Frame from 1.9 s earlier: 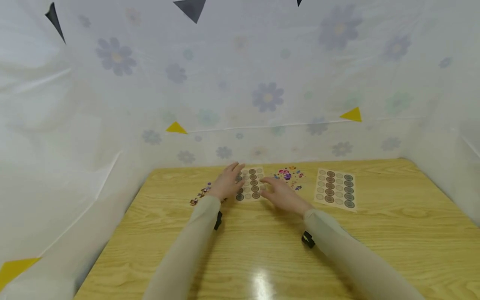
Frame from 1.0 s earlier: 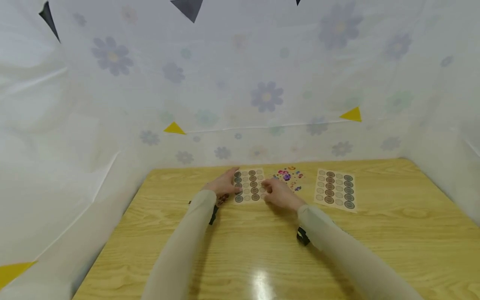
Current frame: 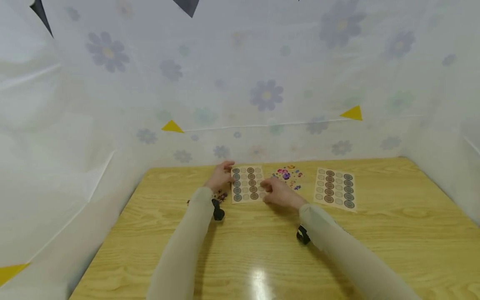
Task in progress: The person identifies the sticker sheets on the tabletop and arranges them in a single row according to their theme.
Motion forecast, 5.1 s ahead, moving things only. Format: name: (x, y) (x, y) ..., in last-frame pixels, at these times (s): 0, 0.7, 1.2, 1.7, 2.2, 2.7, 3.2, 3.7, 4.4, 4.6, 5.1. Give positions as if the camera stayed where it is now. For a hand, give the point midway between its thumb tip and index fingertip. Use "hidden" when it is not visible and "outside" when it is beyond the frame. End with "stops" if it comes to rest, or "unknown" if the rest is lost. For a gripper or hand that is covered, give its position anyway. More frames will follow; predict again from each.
tan sheet of round stickers: (247, 184) (245, 186) (246, 187) (249, 188) (249, 190) (249, 196) (252, 203) (248, 213) (239, 225) (238, 227) (239, 230)
left hand: (237, 171) (235, 175) (236, 175) (238, 177) (234, 177) (233, 181) (236, 186) (231, 196) (226, 203) (227, 208) (229, 215)
right hand: (264, 192) (262, 190) (258, 193) (262, 193) (263, 197) (264, 202) (268, 210) (262, 222) (254, 234) (254, 237) (255, 242)

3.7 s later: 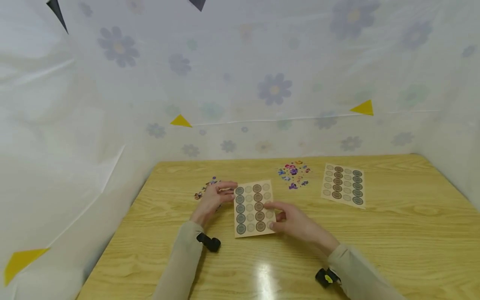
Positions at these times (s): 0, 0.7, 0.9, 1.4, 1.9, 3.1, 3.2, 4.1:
tan sheet of round stickers: (254, 208) (246, 219) (245, 221) (246, 225) (245, 226) (242, 228) stops
left hand: (238, 191) (233, 197) (234, 202) (236, 210) (235, 211) (233, 213) (232, 213) (247, 207)
right hand: (269, 216) (261, 228) (260, 231) (261, 236) (260, 238) (258, 241) (258, 241) (267, 220)

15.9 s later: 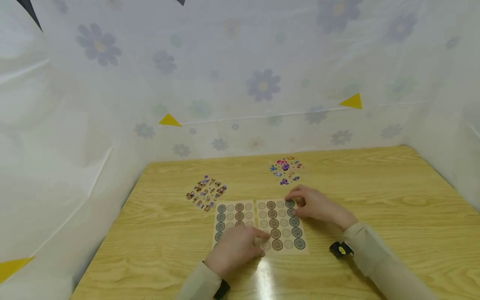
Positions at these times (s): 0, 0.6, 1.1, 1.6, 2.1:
left hand: (271, 247) (265, 236) (211, 202) (194, 193) (197, 194)
right hand: (291, 206) (292, 205) (293, 200) (279, 190) (239, 188)

